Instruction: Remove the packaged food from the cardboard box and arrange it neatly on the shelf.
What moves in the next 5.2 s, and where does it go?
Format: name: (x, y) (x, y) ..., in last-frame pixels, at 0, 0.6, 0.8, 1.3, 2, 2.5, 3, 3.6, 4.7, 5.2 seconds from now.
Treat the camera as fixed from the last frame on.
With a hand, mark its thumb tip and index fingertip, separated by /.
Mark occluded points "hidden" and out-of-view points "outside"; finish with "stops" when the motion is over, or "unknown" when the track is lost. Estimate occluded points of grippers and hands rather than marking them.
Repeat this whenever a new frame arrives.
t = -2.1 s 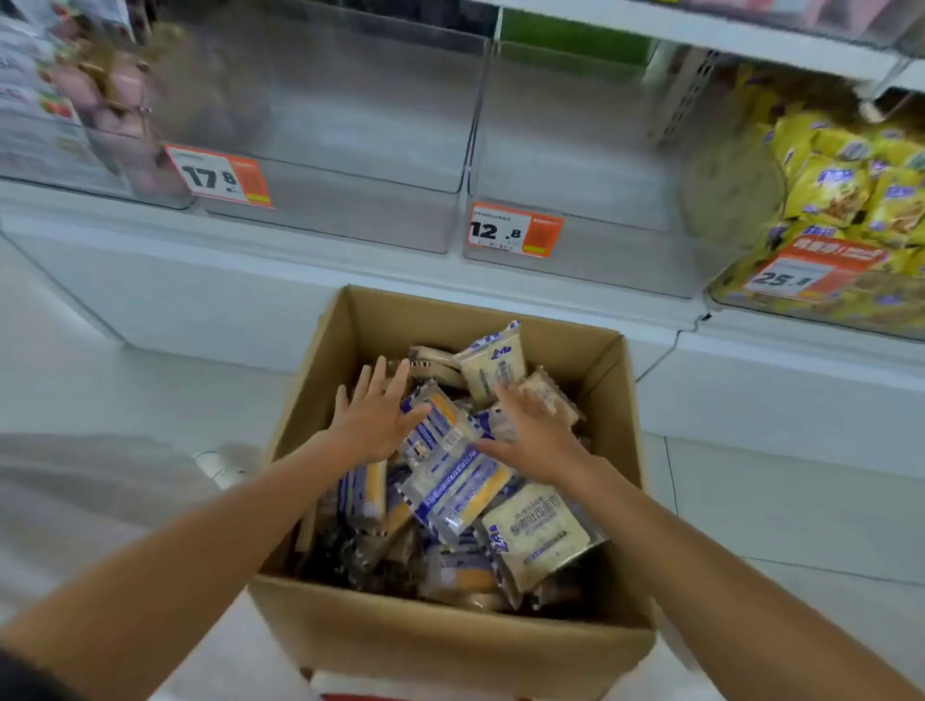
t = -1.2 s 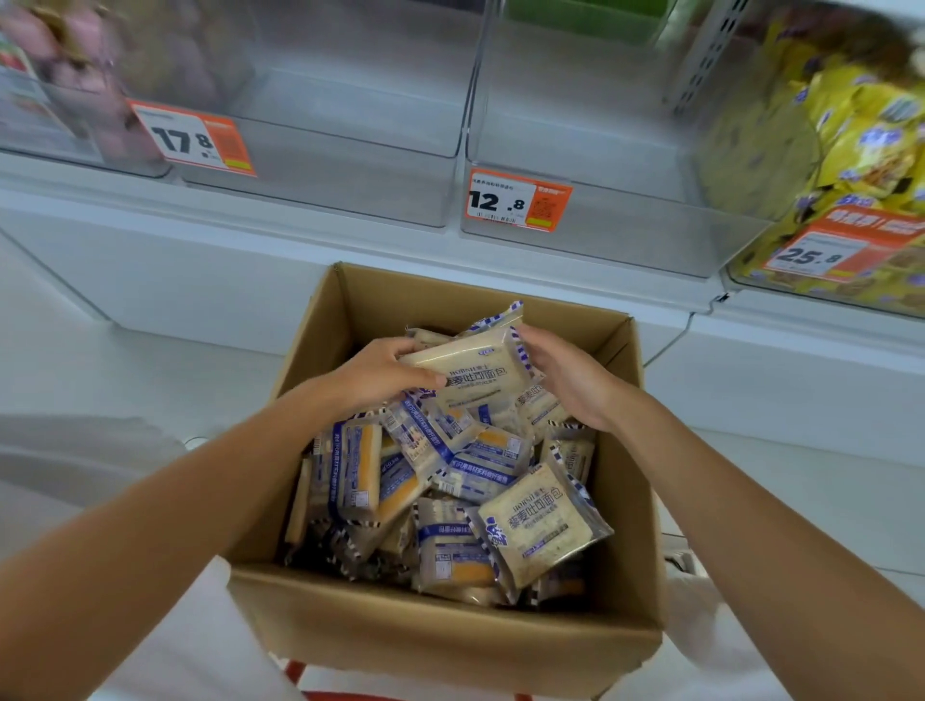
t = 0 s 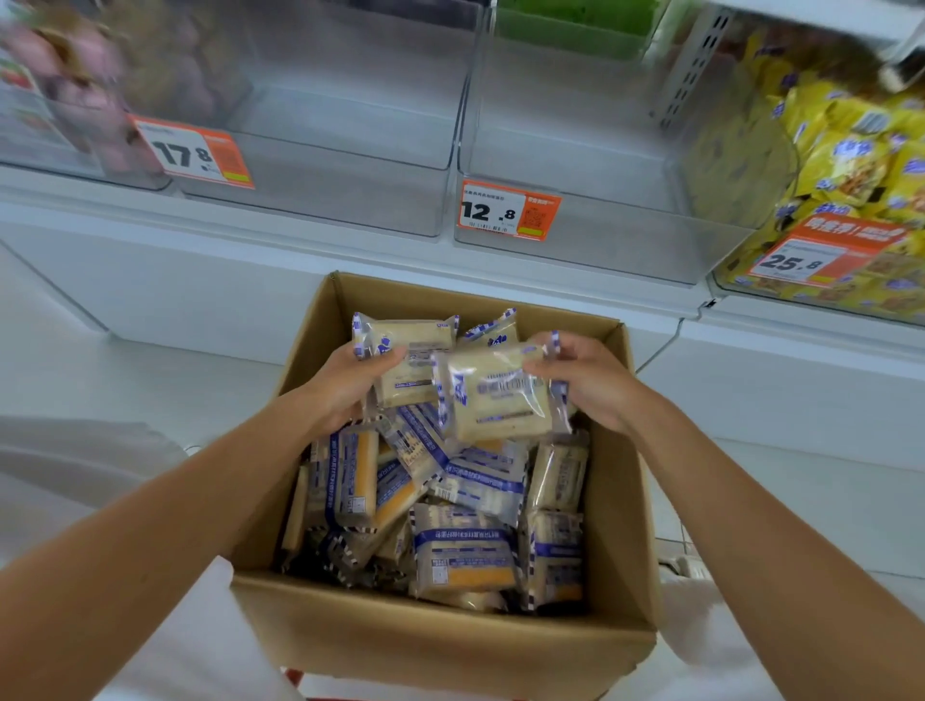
cream toast packet with blue print: (500, 392) (357, 235) (307, 90) (305, 76) (299, 78) (296, 71) (294, 55) stops
cream toast packet with blue print: (490, 332) (490, 332) (490, 332) (490, 332) (490, 332) (490, 332) (490, 332) (455, 339) (443, 290) (308, 95)
left hand: (405, 347)/(412, 352) (343, 194)/(344, 226) (203, 30)/(218, 87) (158, 41)/(142, 12) (160, 43)/(139, 6) (177, 57)/(139, 6) (384, 293)/(373, 284) (462, 363)/(446, 321) (422, 262)/(431, 285) (228, 30)/(236, 79)
right hand: (523, 374)/(521, 353) (341, 238)/(389, 215) (304, 101)/(329, 92) (289, 98)/(336, 75) (295, 95)/(297, 26) (301, 106)/(302, 52) (468, 302)/(465, 287) (453, 349)/(460, 332) (463, 266)/(473, 253) (311, 111)/(334, 91)

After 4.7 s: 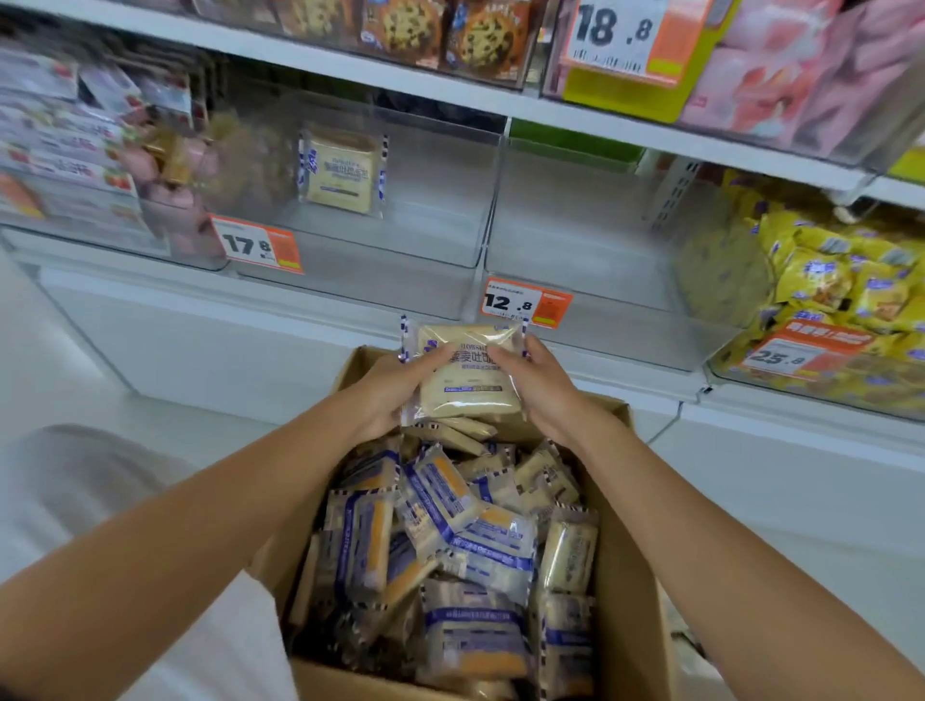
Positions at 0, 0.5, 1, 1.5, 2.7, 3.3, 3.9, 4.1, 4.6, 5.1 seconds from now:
cream toast packet with blue print: (465, 370) (362, 206) (337, 195) (321, 184) (328, 188) stops
cream toast packet with blue print: (438, 494) (438, 494) (438, 494) (438, 494) (438, 494) (448, 490) (442, 436) (419, 431) (415, 419) (389, 382)
cream toast packet with blue print: hidden hidden hidden hidden hidden (489, 478) (487, 476) (486, 476) (485, 395) (436, 402)
left hand: (450, 346)/(455, 365) (308, 160)/(304, 191) (230, 141)/(228, 148) (230, 143)/(225, 148) (401, 336)/(392, 336) (463, 548)/(456, 492) (446, 430)/(457, 433) (423, 435)/(423, 435) (405, 387)/(421, 412) (435, 405)/(444, 397)
right hand: (487, 351)/(494, 338) (365, 219)/(383, 202) (339, 206)/(377, 184) (322, 195)/(339, 152) (454, 341)/(448, 320) (510, 467)/(500, 457) (485, 424)/(487, 416) (493, 479)/(497, 459) (505, 418)/(500, 401) (445, 403)/(456, 385)

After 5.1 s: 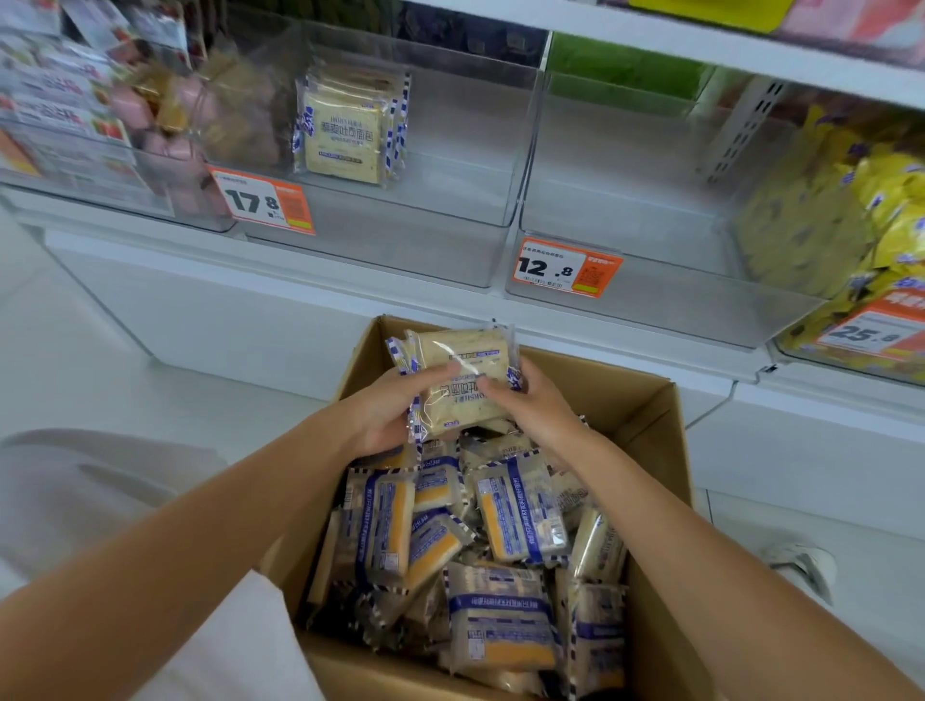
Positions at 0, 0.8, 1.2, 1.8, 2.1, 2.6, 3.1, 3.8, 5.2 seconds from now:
cream toast packet with blue print: (410, 356) (392, 304) (339, 275) hidden hidden hidden hidden hidden hidden
cream toast packet with blue print: (462, 379) (462, 342) (421, 311) (344, 140) (343, 145) (323, 163) (319, 151) (329, 150) (329, 150)
cream toast packet with blue print: (517, 507) (517, 507) (517, 507) (517, 507) (517, 507) (517, 507) (517, 507) (517, 507) (402, 365)
left hand: (461, 383)/(472, 373) (435, 330)/(452, 330) (378, 327)/(407, 309) (303, 111)/(282, 119) (228, 98)/(217, 85) (221, 99)/(216, 82) (226, 102)/(220, 82) (435, 351)/(434, 348) (395, 354)/(398, 347)
right hand: (472, 381)/(484, 360) (461, 328)/(485, 315) (423, 295)/(479, 238) (347, 152)/(363, 145) (351, 167)/(364, 141) (337, 195)/(320, 104) (321, 185)/(317, 99) (510, 353)/(504, 347) (505, 439)/(499, 435)

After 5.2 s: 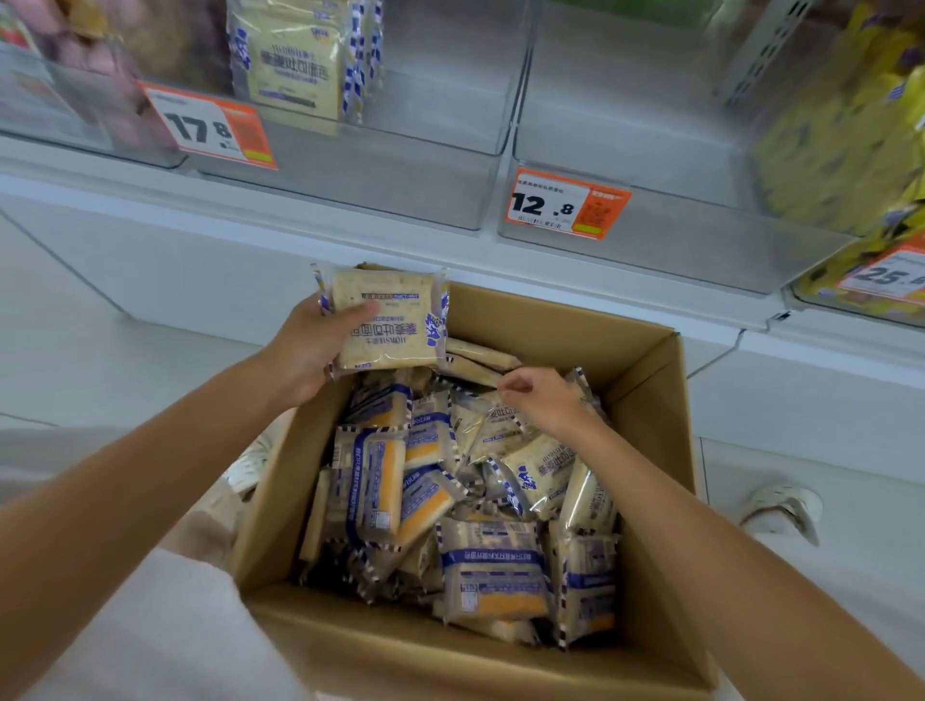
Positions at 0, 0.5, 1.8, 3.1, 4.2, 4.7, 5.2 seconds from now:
cream toast packet with blue print: (384, 318) (439, 325) (411, 304) hidden hidden hidden hidden
cream toast packet with blue print: (538, 470) (538, 470) (436, 355) (244, 71) (275, 80) stops
cream toast packet with blue print: hidden hidden hidden hidden (438, 360) (448, 342) (428, 369)
left hand: (376, 306)/(380, 298) (419, 293)/(389, 281) (429, 341)/(431, 327) (152, 30)/(131, 1) (403, 353)/(401, 342) (420, 328)/(412, 334) (431, 354)/(427, 355)
right hand: (497, 394)/(492, 390) (469, 325)/(480, 310) (425, 321)/(417, 274) (264, 118)/(225, 4) (443, 378)/(453, 359) (460, 312)/(464, 288) (475, 362)/(473, 326)

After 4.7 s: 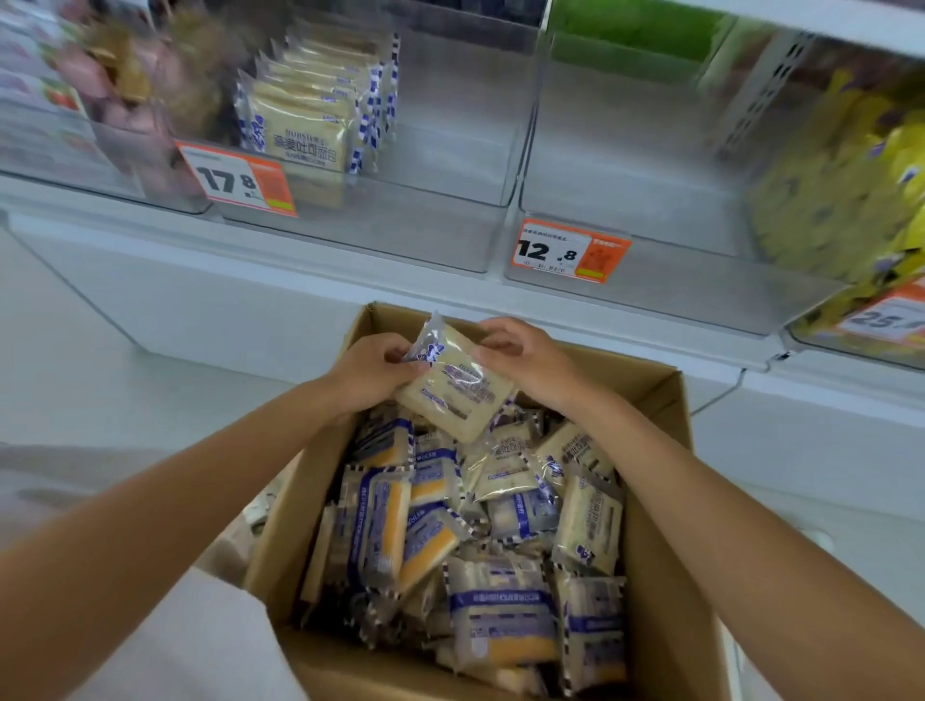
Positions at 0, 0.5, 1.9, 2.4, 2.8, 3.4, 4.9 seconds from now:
cream toast packet with blue print: (455, 380) (436, 407) (413, 398) (331, 242) hidden hidden hidden
cream toast packet with blue print: hidden hidden (509, 433) (385, 298) (278, 96) (287, 149) (274, 155)
cream toast packet with blue print: hidden hidden hidden (469, 410) (469, 410) (469, 410) (449, 379)
left hand: (428, 366)/(420, 371) (439, 392)/(434, 393) (412, 387)/(412, 384) (378, 264)/(378, 264) (268, 77)/(224, 14) (237, 123)/(239, 104) (431, 372)/(433, 353)
right hand: (467, 352)/(472, 327) (482, 400)/(480, 364) (512, 404)/(508, 407) (388, 297)/(388, 228) (295, 108)/(295, 38) (295, 153)/(304, 111) (495, 338)/(482, 325)

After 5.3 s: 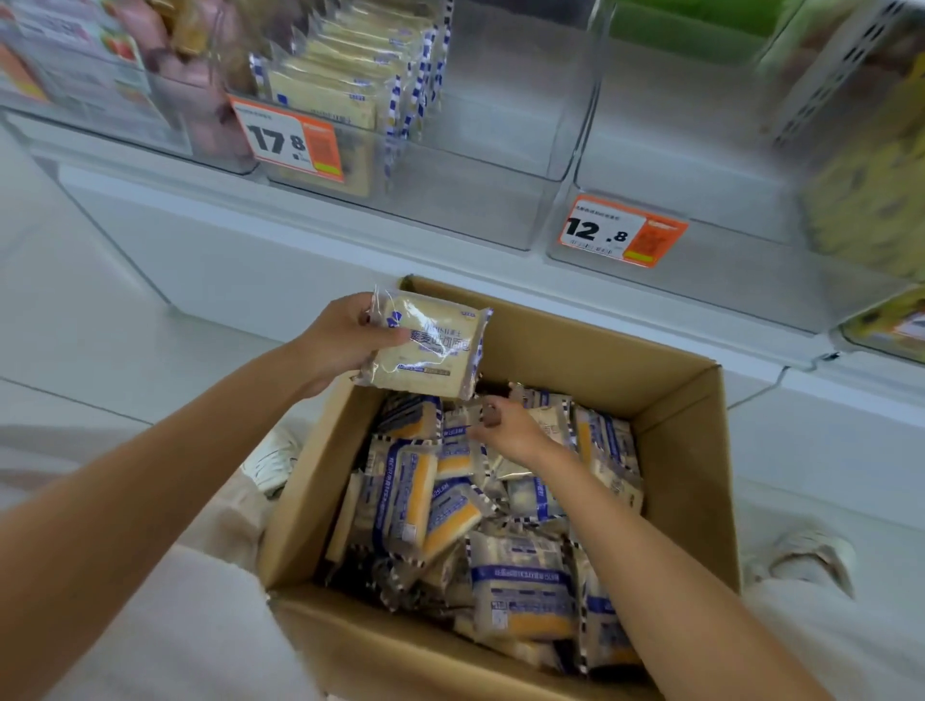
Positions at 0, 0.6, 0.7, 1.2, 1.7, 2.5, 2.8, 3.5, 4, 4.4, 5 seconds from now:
cream toast packet with blue print: (426, 345) (450, 336) (456, 319) (424, 284) (426, 323) (350, 180) (312, 38) (360, 104) (362, 124) (359, 123) (337, 140)
cream toast packet with blue print: (499, 429) (499, 367) (491, 372) (468, 331) (450, 244) (398, 153) (463, 48) (475, 116) (466, 121) (463, 124) (481, 76)
left hand: (408, 337)/(409, 319) (454, 332)/(458, 318) (480, 317)/(496, 316) (452, 316)/(462, 305) (442, 322)/(448, 300) (374, 177)/(379, 168) (282, 15)/(283, 13) (313, 102)/outside (343, 133)/(354, 79) (340, 138)/(370, 95) (401, 64)/(399, 27)
right hand: (466, 432)/(481, 409) (538, 311)/(540, 322) (510, 291)/(504, 306) (473, 342)/(487, 288) (450, 273)/(487, 272) (410, 207)/(403, 65) (452, 96)/(515, 36) (453, 137)/(509, 89) (452, 144)/(504, 101) (451, 141)/(499, 103) (480, 80)/(505, 20)

